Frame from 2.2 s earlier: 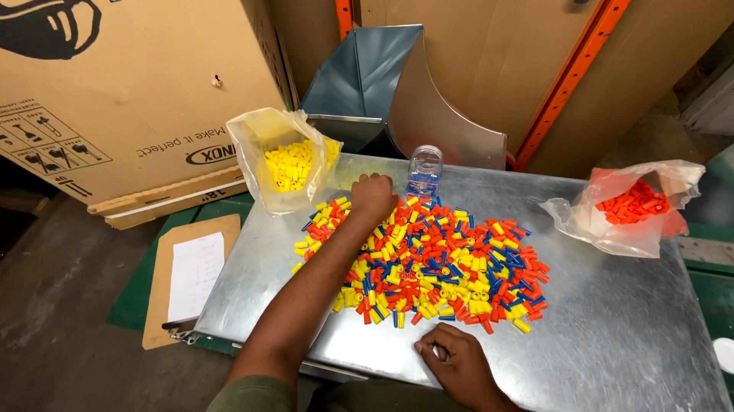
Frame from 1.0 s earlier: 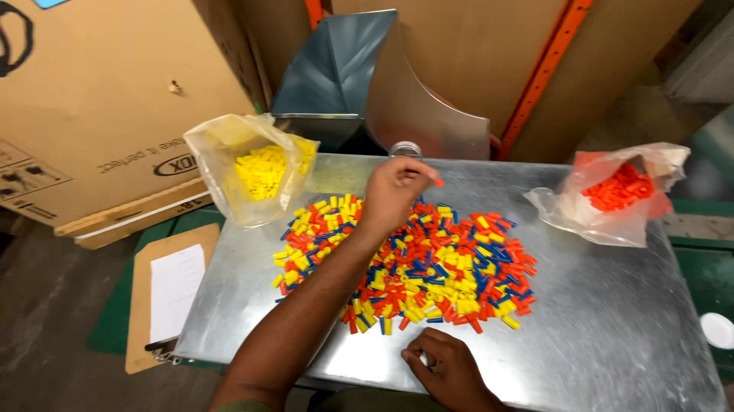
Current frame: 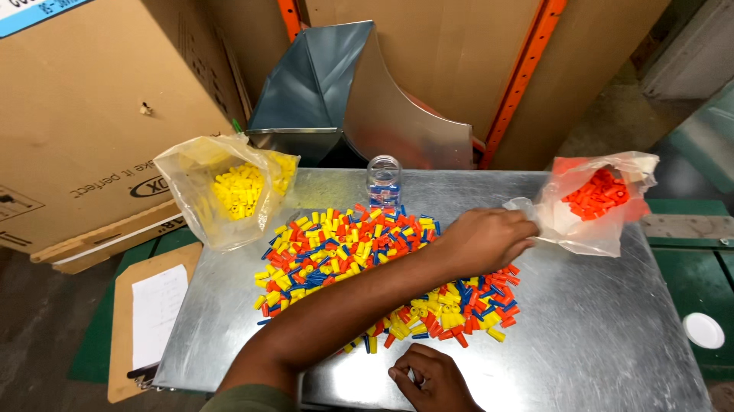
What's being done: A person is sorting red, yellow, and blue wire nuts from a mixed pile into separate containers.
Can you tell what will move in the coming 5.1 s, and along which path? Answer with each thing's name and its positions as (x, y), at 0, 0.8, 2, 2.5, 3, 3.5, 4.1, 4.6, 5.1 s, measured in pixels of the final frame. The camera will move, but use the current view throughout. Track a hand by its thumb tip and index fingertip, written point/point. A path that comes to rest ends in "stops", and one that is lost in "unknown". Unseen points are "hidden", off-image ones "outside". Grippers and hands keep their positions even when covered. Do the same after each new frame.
left hand: (530, 242)/(529, 237) (350, 203)/(348, 198) (350, 204)/(347, 202) (362, 216)/(358, 205) (357, 185)/(359, 193) (380, 163)/(376, 164) (349, 183)/(350, 186) stops
right hand: (391, 373)/(399, 380) (391, 373)/(395, 378) (387, 366)/(391, 367) (390, 375)/(398, 380) (394, 364)/(396, 368) (394, 360)/(399, 363) (390, 361)/(394, 362) (386, 362)/(393, 368) (394, 365)/(402, 374)

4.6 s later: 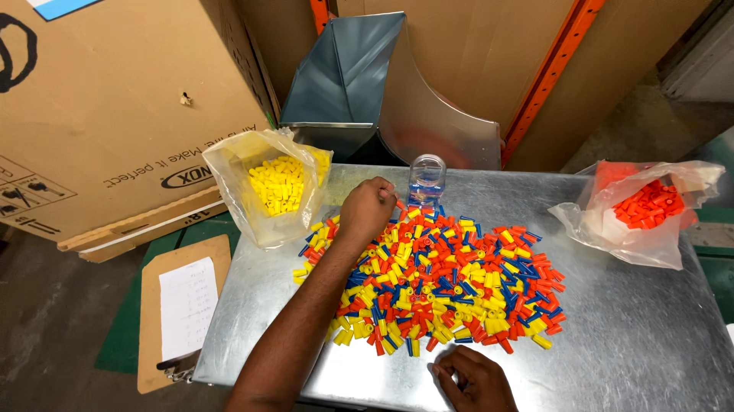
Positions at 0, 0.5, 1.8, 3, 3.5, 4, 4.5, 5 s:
left hand: (394, 193)/(390, 192) (393, 191)/(390, 191) (382, 208)/(380, 204) (317, 240)/(319, 241) (308, 243)/(308, 242) (366, 215)/(363, 208) (368, 228)/(375, 213) (377, 217)/(375, 216)
right hand: (432, 370)/(437, 376) (436, 372)/(444, 381) (440, 370)/(442, 375) (432, 376)/(436, 382) (429, 376)/(439, 383) (433, 368)/(440, 375) (441, 359)/(441, 362) (442, 356)/(443, 357)

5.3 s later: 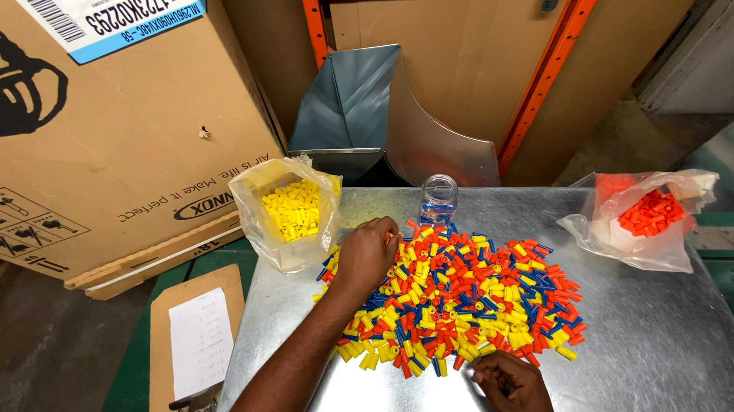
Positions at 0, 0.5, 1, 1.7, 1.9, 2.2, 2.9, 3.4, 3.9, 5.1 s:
left hand: (398, 237)/(396, 231) (408, 240)/(405, 234) (293, 206)/(286, 193) (332, 286)/(332, 278) (370, 283)/(369, 274) (382, 253)/(377, 241) (374, 239)/(369, 224) (328, 229)/(322, 215) (376, 248)/(375, 236) (415, 229)/(417, 220)

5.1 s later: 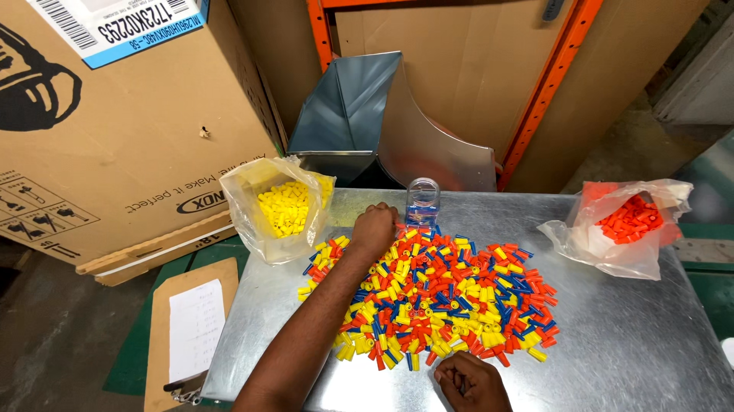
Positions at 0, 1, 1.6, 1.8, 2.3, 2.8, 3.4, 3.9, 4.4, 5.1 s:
red wire nut: (399, 224) (622, 222) hidden hidden hidden hidden hidden hidden hidden hidden
yellow wire nut: hidden hidden hidden hidden (457, 243) (457, 243) (457, 243) (457, 243) (457, 244) (303, 261)
left hand: (397, 229)/(400, 220) (621, 234)/(618, 216) (411, 382)/(404, 376) (392, 384)/(386, 387) stops
right hand: (436, 374)/(437, 377) (439, 378)/(441, 384) (432, 370)/(435, 377) (451, 317)/(454, 329) (465, 238)/(445, 232) (468, 240)/(465, 241) (431, 182)/(430, 178) (462, 238)/(452, 233) (461, 243)/(455, 242) (313, 261)/(310, 271)

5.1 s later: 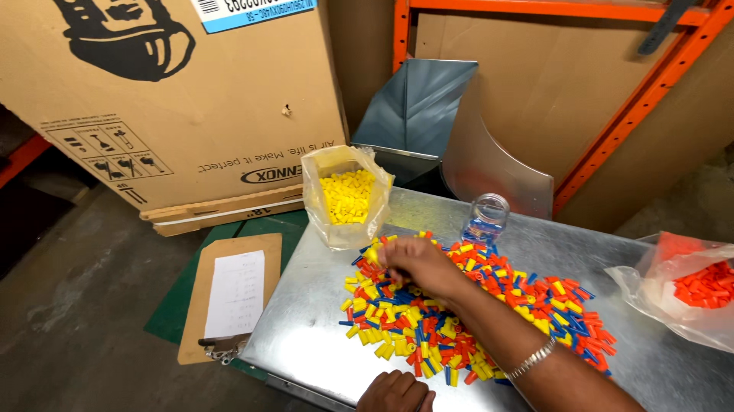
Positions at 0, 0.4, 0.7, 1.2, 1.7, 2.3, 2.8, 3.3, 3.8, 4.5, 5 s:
red wire nut: hidden hidden hidden hidden hidden (574, 284) (574, 284) (564, 278) (554, 270) hidden hidden
right hand: (382, 255)/(377, 264) (402, 203)/(395, 201) (501, 208)/(500, 206) (551, 281)/(547, 269) (559, 265)/(549, 262) outside (581, 285)/(574, 271) (575, 287)/(568, 271) (559, 273)/(549, 261) (730, 297)/(723, 282) (594, 301)/(582, 286)

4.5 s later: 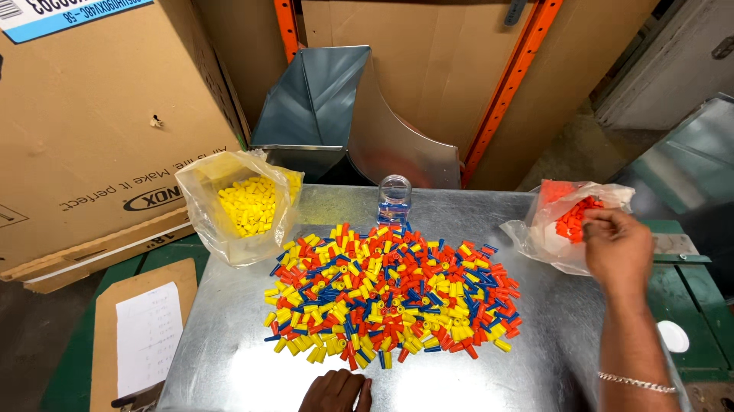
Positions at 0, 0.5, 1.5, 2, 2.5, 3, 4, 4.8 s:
red wire nut: (487, 251) (488, 251) (472, 240) (563, 224) (574, 230) hidden hidden hidden
blue wire nut: hidden hidden hidden (490, 247) (490, 247) (461, 228) (396, 186) hidden
right hand: (590, 227)/(584, 216) (496, 254)/(485, 244) (473, 249)/(471, 243) (556, 231)/(556, 226) (562, 224)/(559, 218) (500, 251)/(489, 242) (401, 181)/(399, 184) (446, 242)/(436, 238)

